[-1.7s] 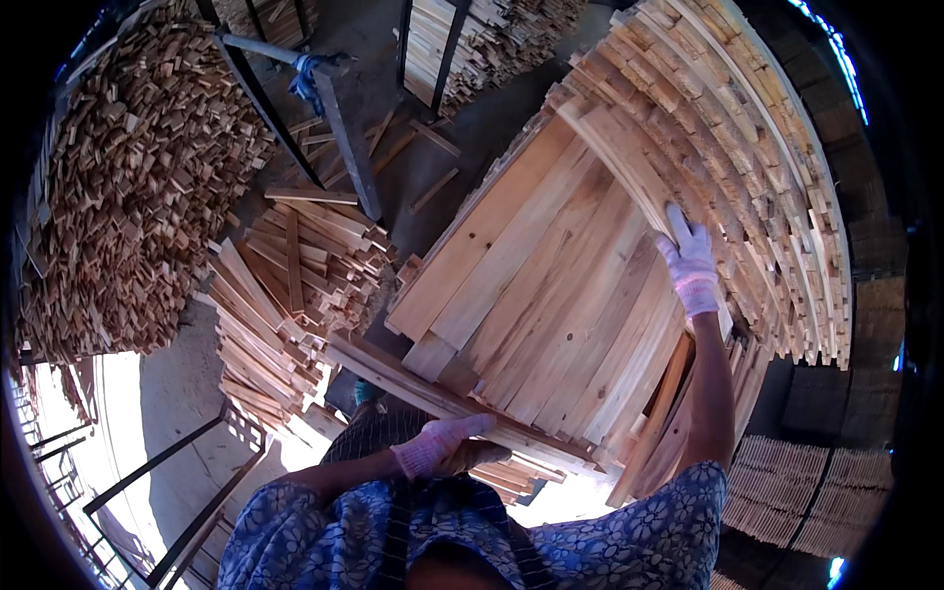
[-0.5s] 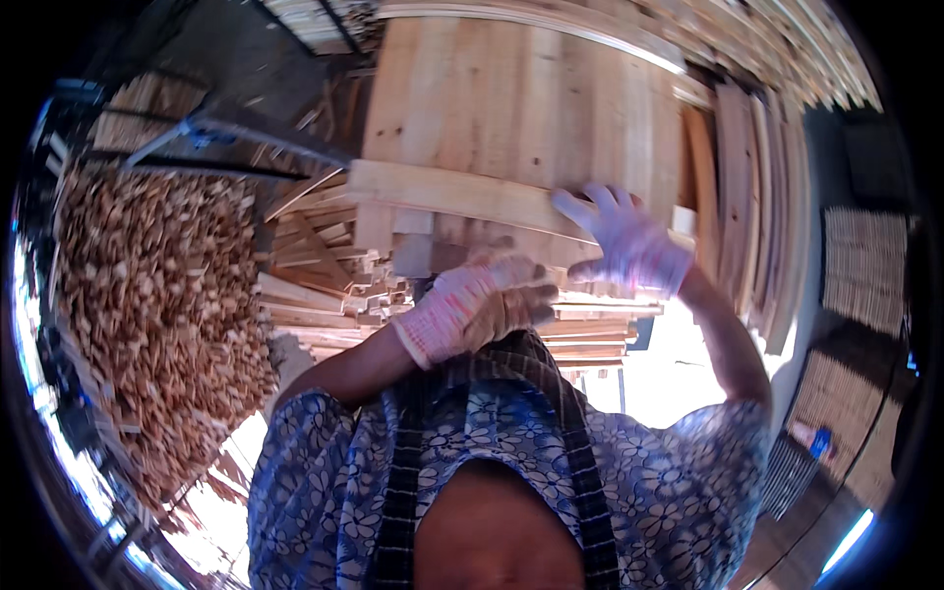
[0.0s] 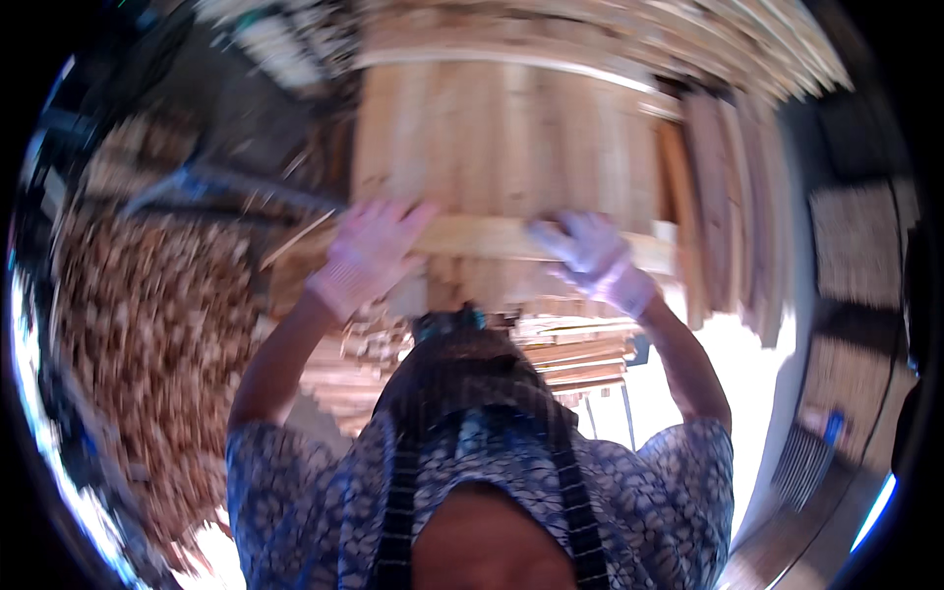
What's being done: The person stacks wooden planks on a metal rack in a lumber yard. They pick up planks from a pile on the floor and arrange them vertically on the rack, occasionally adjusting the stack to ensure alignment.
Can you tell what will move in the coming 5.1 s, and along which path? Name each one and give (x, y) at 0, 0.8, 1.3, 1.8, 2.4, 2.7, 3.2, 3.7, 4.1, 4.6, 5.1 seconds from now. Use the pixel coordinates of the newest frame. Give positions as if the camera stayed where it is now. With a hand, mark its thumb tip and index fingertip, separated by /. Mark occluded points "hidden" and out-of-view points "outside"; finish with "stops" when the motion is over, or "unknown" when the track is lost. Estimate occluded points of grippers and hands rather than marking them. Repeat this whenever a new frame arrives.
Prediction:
wide pale wooden plank: (494, 237) (522, 245) stops
light brown wooden plank: hidden (766, 210) (753, 227) (752, 222) (732, 258) (660, 198) (434, 183) (479, 146) (409, 157) (428, 165) (428, 165)
short pale plank with small knot: hidden hidden hidden hidden hidden (699, 183) (519, 122) stops
long plank with large dark knot: hidden hidden hidden (767, 205) (752, 236) (696, 171) (592, 172) (596, 169) (602, 176) stops
orange-brown wooden plank: (684, 218) (684, 218) (684, 218) (684, 218) (684, 218) (684, 218) (684, 218) (684, 218) (682, 209) (629, 182) (430, 174)
left hand: (418, 258)/(432, 207) (597, 191)/(611, 151) (596, 188)/(612, 149) (671, 208)/(704, 202) (746, 278)/(730, 263) (677, 270)/(653, 187) (465, 162)/(420, 119) (503, 129)/(462, 89) (431, 166)/(405, 124) (529, 147)/(505, 107) (456, 152)/(412, 98)
right hand: (552, 271)/(534, 226) (763, 215)/(778, 214) (746, 216)/(770, 202) (744, 201)/(772, 191) (767, 238)/(753, 221) (712, 222)/(681, 190) (595, 166)/(601, 153) (574, 193)/(601, 158) (666, 230)/(691, 217) (616, 181)/(625, 148) (584, 150)/(613, 125)

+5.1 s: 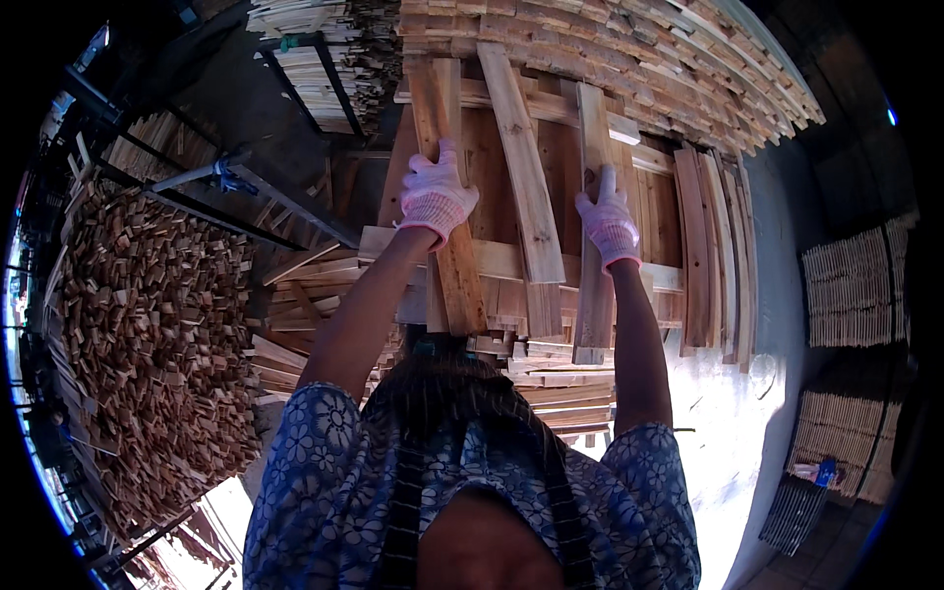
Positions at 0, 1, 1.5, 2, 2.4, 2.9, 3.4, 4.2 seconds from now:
short pale plank with small knot: (524, 159) (427, 158) (431, 155) stops
long plank with large dark knot: (596, 218) (462, 214) (462, 184) (458, 176) stops
orange-brown wooden plank: (445, 204) (391, 186) (392, 179) (378, 176) (383, 158) (352, 154) (386, 145) (402, 164)
pale wooden plank: hidden hidden hidden hidden hidden hidden (718, 272) (616, 209)
left hand: (469, 187)/(437, 137) (415, 126)/(380, 120) (411, 134)/(377, 130) (391, 138)/(366, 117) (382, 135)/(361, 116) (334, 149)/(341, 125) (378, 132)/(356, 116) (413, 137)/(387, 116)
right hand: (578, 195)/(604, 175) (444, 173)/(475, 148) (443, 159)/(460, 134) (571, 134)/(583, 106) (759, 261)/(771, 266) (749, 253)/(747, 263) (709, 250)/(725, 252) (607, 204)/(645, 186)

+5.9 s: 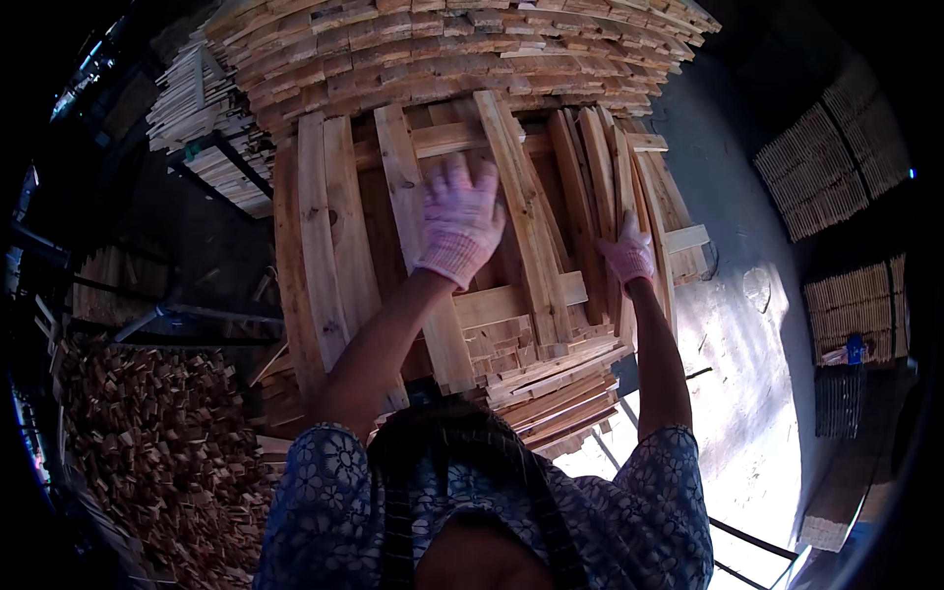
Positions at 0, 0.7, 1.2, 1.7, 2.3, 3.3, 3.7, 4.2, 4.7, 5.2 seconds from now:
orange-brown wooden plank: (293, 265) (293, 265) (274, 274) (283, 250) stops
pale wooden plank: (417, 248) (417, 248) (356, 257) (394, 303) stops
yellowish knotty plank: (528, 221) (528, 221) (395, 245) (421, 256) stops
tan wooden plank: (622, 214) (525, 217) (428, 235) (451, 246) stops
bunch of yellowish planks: hidden hidden hidden (616, 226) (599, 243) (434, 219) (332, 264) (355, 277) (359, 272) (355, 258)
reddish wooden plank: hidden hidden hidden hidden hidden (629, 224) (631, 205) (498, 223) (476, 223) (476, 223)
long whitish wooden plank: hidden hidden hidden hidden hidden (654, 233) (662, 240) (526, 226) (499, 245) (615, 206)
left hand: (503, 211)/(495, 173) (465, 236)/(455, 213) (277, 277)/(287, 273) (549, 236)/(541, 198) (599, 214)/(561, 177) (447, 214)/(420, 186) (355, 258)/(316, 223) (385, 275)/(356, 220) (388, 274)/(352, 218) (376, 286)/(345, 229)
right hand: (597, 241)/(628, 213) (505, 244)/(531, 200) (427, 226)/(445, 196) (632, 229)/(653, 230) (642, 226)/(660, 221) (643, 231)/(658, 227) (640, 226)/(653, 217) (499, 221)/(528, 179) (461, 218)/(482, 183) (602, 203)/(619, 184)

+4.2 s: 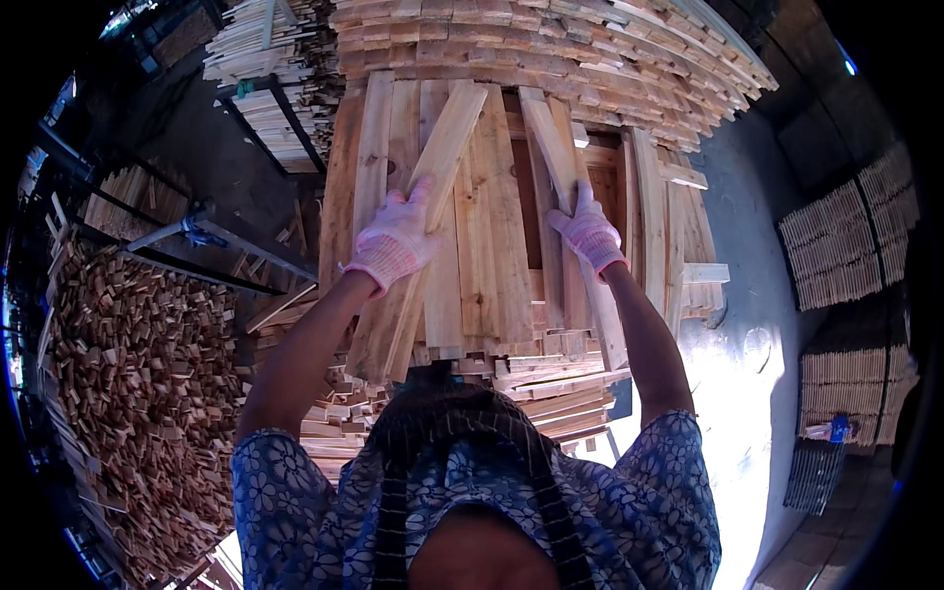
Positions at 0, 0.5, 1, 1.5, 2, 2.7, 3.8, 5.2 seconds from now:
bunch of yellowish planks: (413, 229) (417, 226) (417, 211) (417, 218) (420, 216) (417, 219) (413, 215) (315, 244)
reddish wooden plank: (552, 214) (534, 207) stops
long whitish wooden plank: (580, 221) (556, 230) (652, 229) (571, 220) stops
grey-brown wooden plank: hidden hidden hidden (635, 221) (630, 237) (618, 228) (592, 218) (592, 218)
brown wooden plank: hidden hidden hidden hidden hidden (640, 204) (648, 225) (614, 207)
left hand: (437, 237)/(420, 179) (438, 238)/(415, 177) (424, 246)/(407, 185) (421, 240)/(407, 179) (421, 245)/(407, 181) (426, 239)/(412, 178) (409, 242)/(397, 177) (316, 225)/(318, 211)
right hand: (551, 214)/(583, 184) (519, 202)/(543, 176) (640, 224)/(658, 211) (533, 186)/(548, 180) (622, 239)/(635, 225) (609, 210)/(610, 205) (636, 249)/(656, 226) (607, 203)/(609, 183)

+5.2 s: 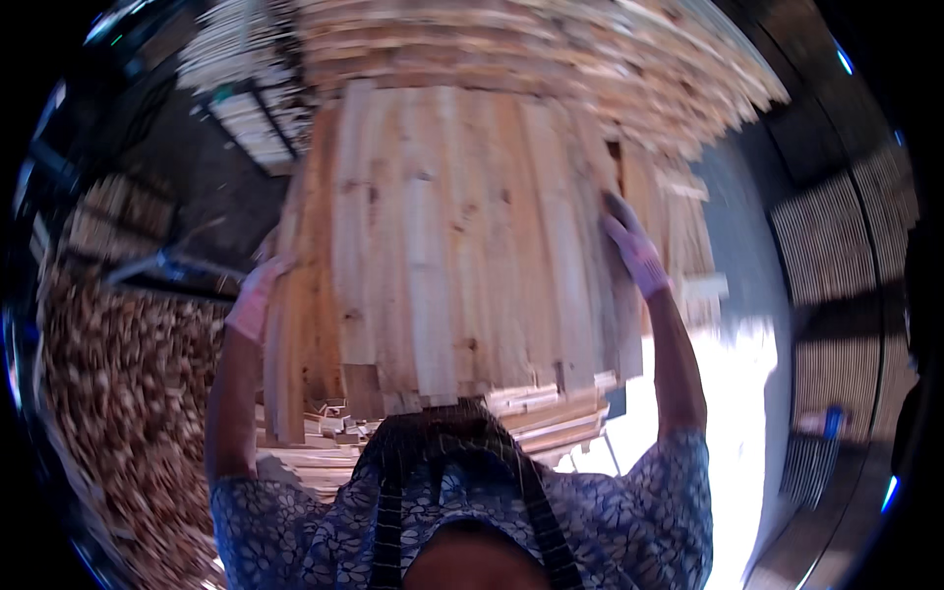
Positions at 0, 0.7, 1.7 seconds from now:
bunch of yellowish planks: (291, 280) (256, 294) (332, 322)
narrow pale wooden plank: hidden (674, 285) (478, 240)
left hand: (291, 258)/(293, 237) (246, 275)/(244, 219) (327, 297)/(263, 241)
right hand: (606, 223)/(609, 198) (666, 303)/(684, 297) (566, 314)/(562, 251)

